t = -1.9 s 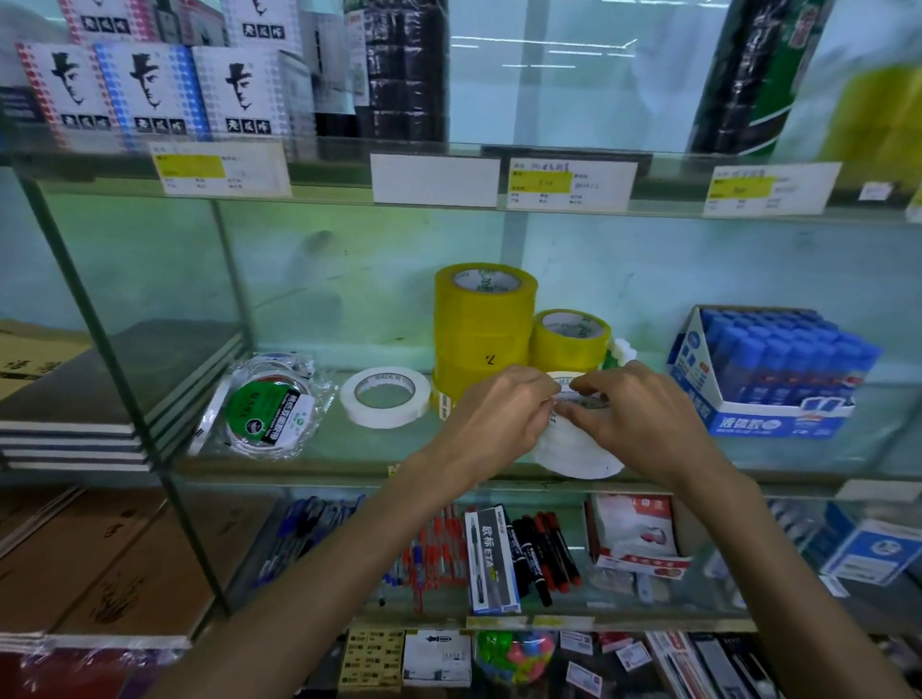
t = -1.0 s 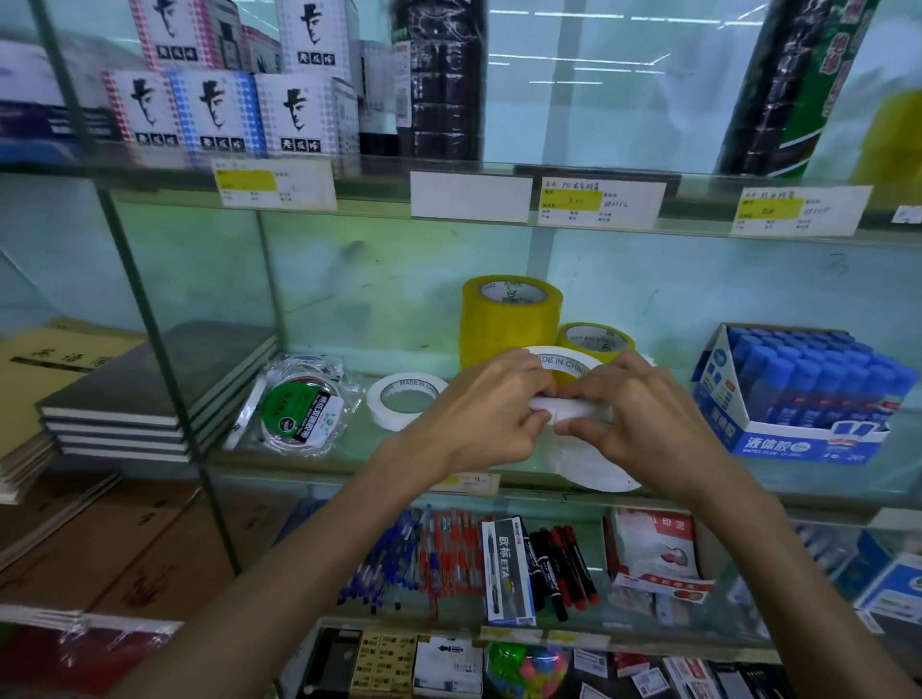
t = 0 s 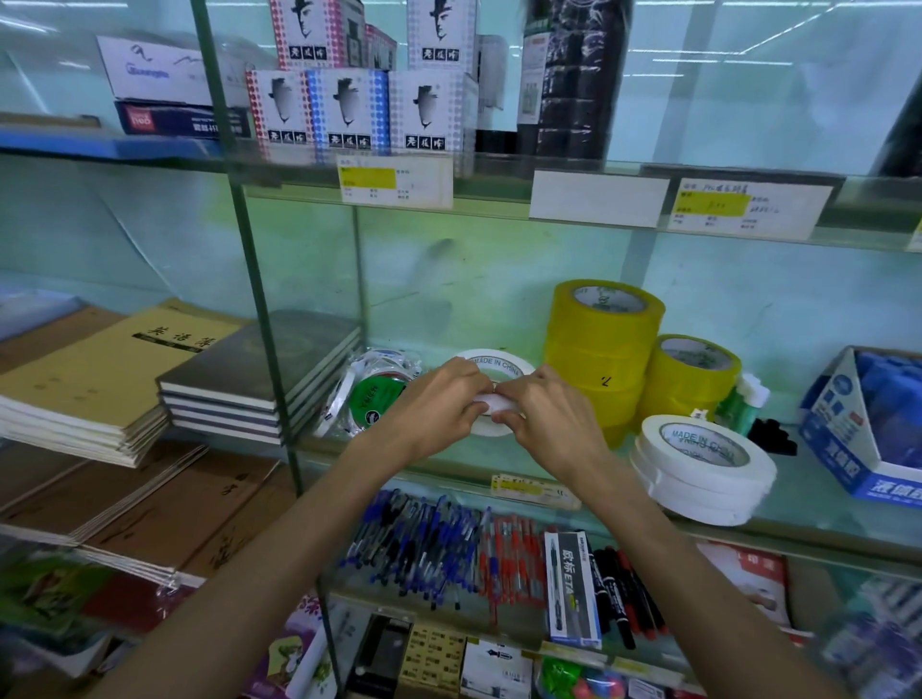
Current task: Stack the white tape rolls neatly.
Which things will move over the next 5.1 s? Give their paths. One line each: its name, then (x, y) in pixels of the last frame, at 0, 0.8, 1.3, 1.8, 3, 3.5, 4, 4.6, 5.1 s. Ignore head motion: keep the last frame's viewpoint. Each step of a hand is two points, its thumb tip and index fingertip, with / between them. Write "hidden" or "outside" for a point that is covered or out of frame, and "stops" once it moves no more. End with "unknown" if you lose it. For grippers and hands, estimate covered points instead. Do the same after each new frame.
white tape roll: (493, 379) (489, 378) (488, 384) (488, 391) (506, 403) stops
white tape roll: (706, 450) (706, 450) (706, 450) (706, 450) (722, 453) (725, 439) (616, 437) (504, 402) (492, 372)
left hand: (482, 400)/(488, 392) (480, 403)/(487, 395) (476, 410)/(479, 412) (474, 406)/(482, 408) (686, 474)/(699, 466) (679, 460)/(699, 447) (572, 469)/(586, 453) (490, 437)/(499, 422) (477, 395)/(487, 383)
right hand: (494, 410)/(497, 392) (495, 408)/(496, 391) (493, 417)/(497, 403) (503, 417)/(497, 400) (703, 494)/(704, 465) (704, 484)/(703, 453) (602, 486)/(592, 448) (511, 448)/(505, 416) (498, 402)/(494, 393)

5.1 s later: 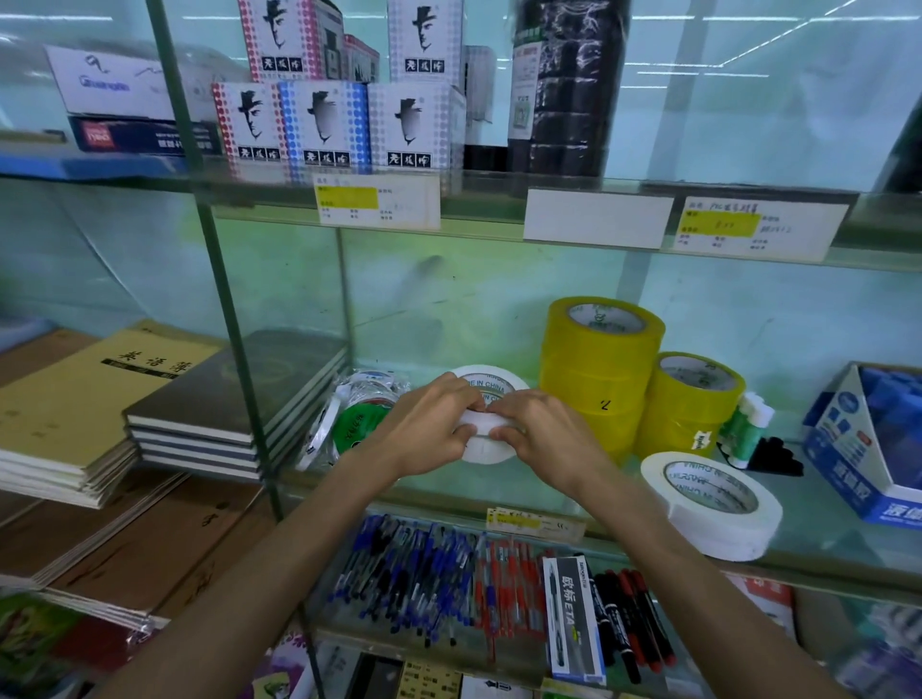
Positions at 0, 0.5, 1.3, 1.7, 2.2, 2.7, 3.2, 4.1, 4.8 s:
white tape roll: (486, 398) (484, 400) (493, 417) stops
white tape roll: (712, 493) (712, 493) (712, 493) (734, 497) (708, 472) (562, 447) (495, 383) (491, 392) (487, 401)
left hand: (471, 421)/(480, 407) (468, 430)/(481, 414) (648, 490)/(655, 465) (696, 507)/(706, 472) (689, 507)/(692, 481) (545, 485)/(549, 461) (485, 408)/(489, 386) (483, 419)/(488, 395) (624, 490)/(625, 471)
right hand: (493, 428)/(488, 418) (498, 433)/(492, 421) (674, 500)/(683, 472) (704, 528)/(705, 494) (687, 515)/(678, 486) (547, 498)/(539, 462) (493, 412)/(486, 390) (507, 419)/(496, 399) (687, 539)/(690, 498)

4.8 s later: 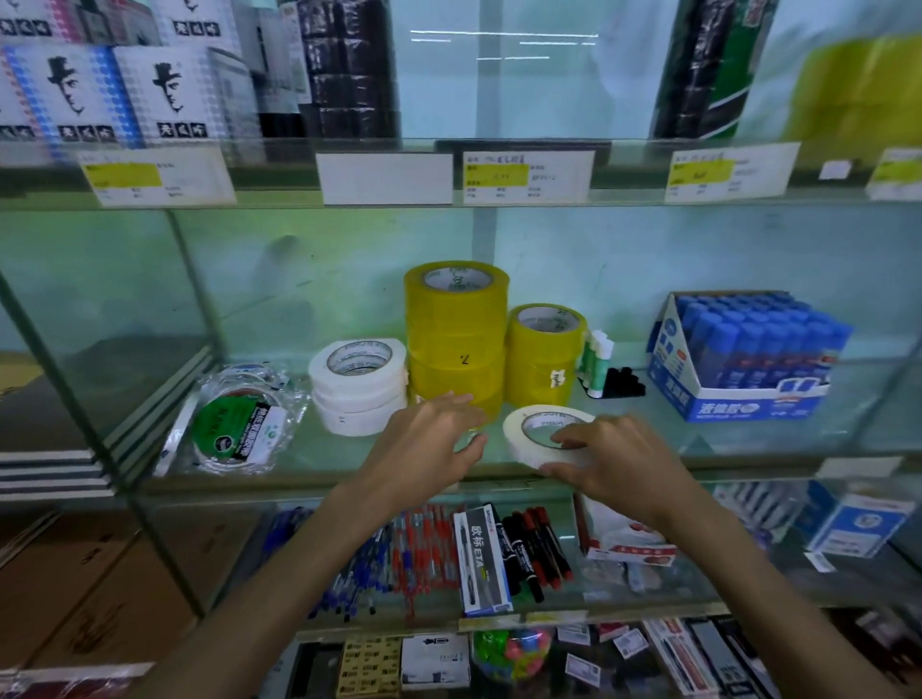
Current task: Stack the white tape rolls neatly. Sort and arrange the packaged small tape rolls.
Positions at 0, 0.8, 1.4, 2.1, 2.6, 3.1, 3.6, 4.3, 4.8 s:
white tape roll: (550, 435) (490, 406) (351, 374) (341, 353) (342, 356) (345, 353) stops
small wrapped tape roll with green label: (177, 432) (177, 432) (177, 432) (177, 432) (177, 432) (177, 432) (177, 432) (246, 426) (179, 445)
left hand: (484, 433)/(487, 416) (475, 445)/(483, 417) (353, 408)/(359, 386) (335, 376)/(339, 368) (331, 376)/(333, 375) (333, 379)/(338, 364) (335, 379)/(338, 359) (234, 410)/(239, 393) (141, 483)/(128, 457)
right hand: (537, 464)/(544, 429) (487, 452)/(492, 435) (364, 417)/(370, 393) (353, 377)/(362, 374) (357, 380)/(358, 363) (356, 377)/(357, 353) (357, 381)/(362, 351) (294, 387)/(294, 365) (149, 420)/(165, 435)

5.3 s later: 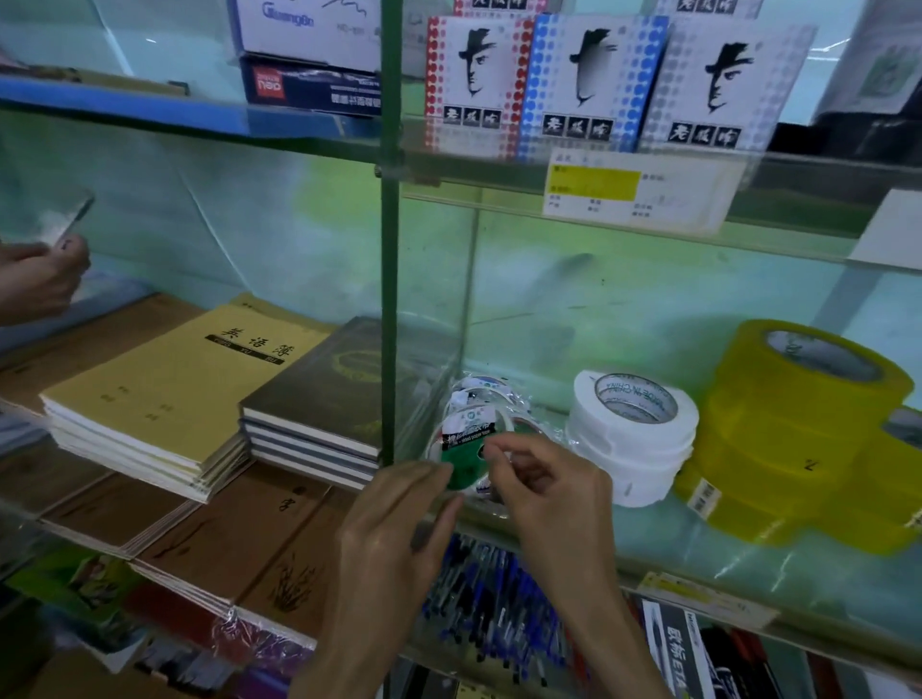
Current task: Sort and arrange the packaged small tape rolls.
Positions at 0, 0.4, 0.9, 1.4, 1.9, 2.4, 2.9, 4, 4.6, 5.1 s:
small wrapped tape roll with green label: (471, 451) (665, 517) (743, 558) (751, 550) (753, 573) stops
small wrapped tape roll with green label: (514, 460) (514, 460) (514, 460) (514, 460) (514, 460) (506, 465) (546, 466) (736, 554) (726, 555) (726, 555)
left hand: (469, 511)/(458, 473) (641, 567)/(634, 539) (677, 600)/(693, 571) (656, 583)/(643, 537) (480, 513)/(483, 488) (453, 485)/(454, 450) (499, 473)/(499, 433) (683, 554)/(690, 552) (585, 511)/(596, 470) (477, 471)/(474, 436)
right hand: (495, 454)/(487, 440) (683, 547)/(690, 538) (740, 569)/(748, 582) (692, 557)/(695, 547) (522, 461)/(562, 438) (535, 464)/(562, 454) (593, 470)/(593, 468) (757, 548)/(750, 551) (687, 509)/(696, 478) (540, 478)/(534, 469)

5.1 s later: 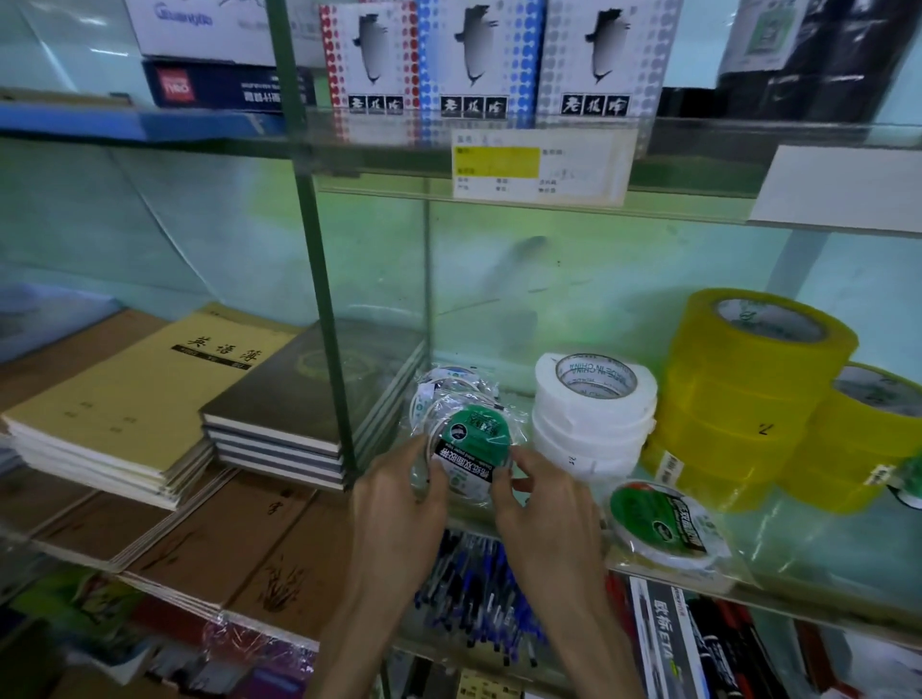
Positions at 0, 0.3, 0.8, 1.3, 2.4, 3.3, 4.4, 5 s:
small wrapped tape roll with green label: (470, 447) (470, 445) (577, 441) (693, 499) (671, 507) stops
small wrapped tape roll with barcode: hidden hidden (468, 441) (468, 441) (471, 440) (483, 431) (696, 509) (728, 533)
left hand: (437, 460)/(434, 426) (439, 459)/(431, 423) (525, 459)/(534, 429) (635, 503)/(659, 511) (426, 444)/(419, 422) (433, 445)/(440, 422) (586, 522)/(639, 488) (427, 449)/(440, 413)
right hand: (499, 463)/(495, 454) (494, 461)/(497, 440) (608, 442)/(611, 404) (716, 488)/(706, 479) (494, 463)/(497, 434) (490, 448)/(514, 395) (710, 502)/(700, 509) (524, 442)/(522, 428)

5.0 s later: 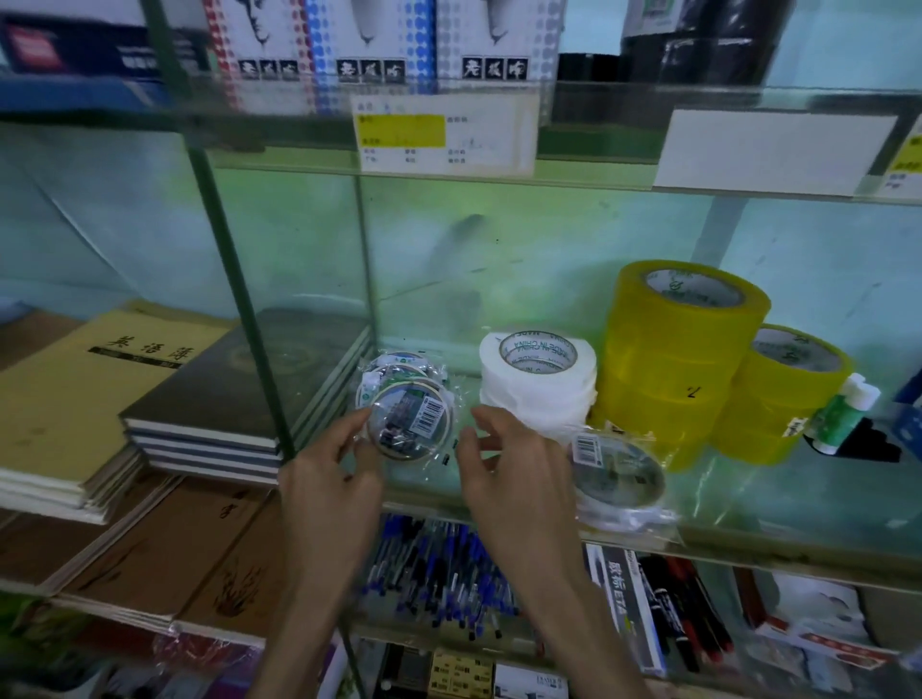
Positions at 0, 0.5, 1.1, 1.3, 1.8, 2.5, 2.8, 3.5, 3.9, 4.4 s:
small wrapped tape roll with barcode: (411, 419) (406, 418) (411, 420) (411, 420) (413, 418) (613, 434) (637, 456) stops
left hand: (367, 436)/(380, 399) (374, 416)/(371, 396) (381, 418)/(382, 408) (385, 420)/(392, 411) (381, 422)/(370, 399) (562, 428)/(585, 413) (596, 443)/(605, 426) (544, 457)/(558, 436) (385, 423)/(389, 398) (368, 415)/(360, 387)
right hand: (462, 421)/(462, 407) (431, 415)/(439, 408) (476, 409)/(487, 429) (448, 424)/(462, 419) (429, 409)/(445, 431) (664, 424)/(657, 439) (677, 449)/(675, 481) (644, 457)/(659, 434) (426, 445)/(439, 415) (418, 435)/(433, 432)

